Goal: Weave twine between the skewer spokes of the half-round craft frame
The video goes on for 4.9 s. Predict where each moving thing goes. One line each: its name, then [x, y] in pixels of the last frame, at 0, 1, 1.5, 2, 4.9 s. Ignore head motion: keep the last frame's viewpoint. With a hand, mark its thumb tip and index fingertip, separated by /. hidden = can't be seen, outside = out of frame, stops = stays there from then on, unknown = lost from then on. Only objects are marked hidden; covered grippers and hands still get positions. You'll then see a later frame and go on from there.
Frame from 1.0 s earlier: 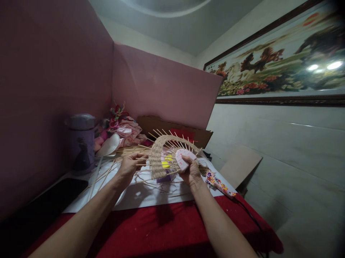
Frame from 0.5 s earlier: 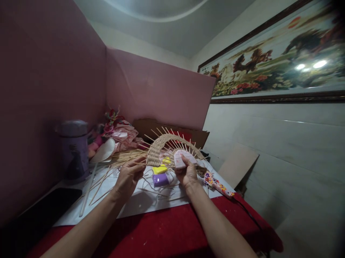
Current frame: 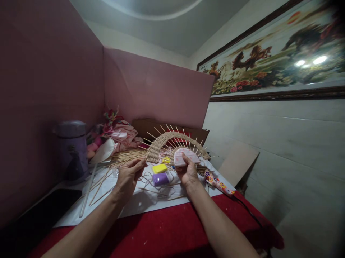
half-round woven skewer frame: [174, 149] [174, 149] [171, 153] [169, 158] hidden
jute twine strand: [144, 174] [145, 175] [139, 178] [133, 194] [132, 196]
left hand: [147, 161]/[145, 159] [148, 165]/[146, 165] [146, 160]/[142, 163] [142, 163]/[143, 156] [149, 162]/[141, 170]

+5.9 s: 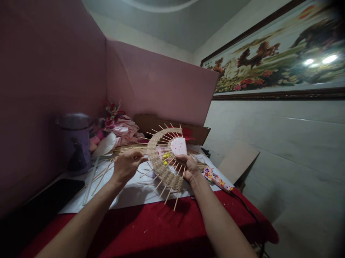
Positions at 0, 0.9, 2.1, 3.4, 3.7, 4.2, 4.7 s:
jute twine strand: [142, 168] [142, 169] [140, 161] [137, 157] stops
left hand: [149, 158]/[145, 160] [150, 157]/[149, 161] [141, 155]/[142, 155] [139, 153]/[136, 154] [137, 151]/[137, 152] [144, 154]/[142, 154] [146, 155]/[143, 156]

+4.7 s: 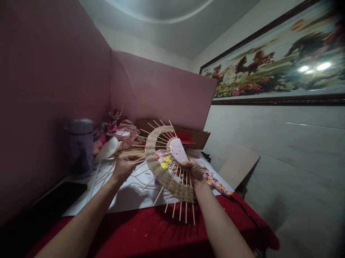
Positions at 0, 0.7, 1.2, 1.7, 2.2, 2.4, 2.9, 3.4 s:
half-round woven skewer frame: [167, 160] [166, 161] [167, 163] [169, 164] [178, 170] [179, 171] [190, 178] [179, 175]
jute twine strand: [139, 161] [137, 157] [137, 155] [145, 153] [155, 154] [156, 155] [155, 157] [150, 155]
left hand: [147, 158]/[145, 159] [139, 154]/[138, 155] [136, 153]/[133, 154] [147, 153]/[143, 154] [156, 155]/[154, 157] [156, 156]/[154, 157] [154, 155]/[153, 157] [151, 155]/[150, 158]

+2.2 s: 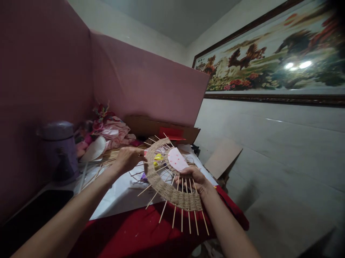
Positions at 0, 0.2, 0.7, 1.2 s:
half-round woven skewer frame: [168, 171] [168, 172] [179, 179] [168, 177]
right hand: [181, 173]/[176, 173] [182, 173]/[176, 173] [195, 181]/[189, 182] [184, 178]/[178, 180]

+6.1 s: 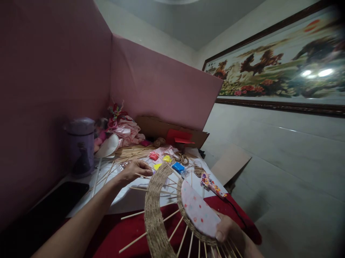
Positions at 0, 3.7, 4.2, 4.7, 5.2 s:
half-round woven skewer frame: [178, 217] [164, 155] [160, 157] [153, 154] [154, 155]
jute twine strand: [153, 172] hidden hidden [173, 189] [179, 190]
left hand: [154, 173]/[151, 175] [155, 155]/[164, 153] [151, 157]/[157, 153] [145, 154]/[153, 153] [146, 154]/[153, 152]

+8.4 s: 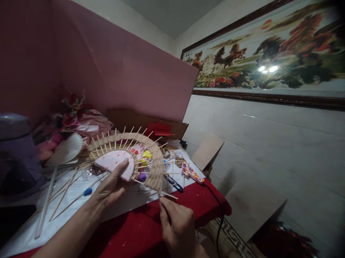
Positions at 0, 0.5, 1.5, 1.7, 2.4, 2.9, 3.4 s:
half-round woven skewer frame: [130, 157] [131, 158] [133, 160] [134, 161] [138, 163] [140, 163] hidden
jute twine strand: [159, 196] [158, 193] [162, 189] [162, 189] [174, 179] [171, 183] [175, 179]
right hand: [164, 207]/[158, 200] [162, 204]/[156, 196] [164, 186]/[163, 190] [168, 185]/[166, 186] [180, 178]/[178, 179] [171, 183]/[170, 189] [181, 175]/[180, 177]

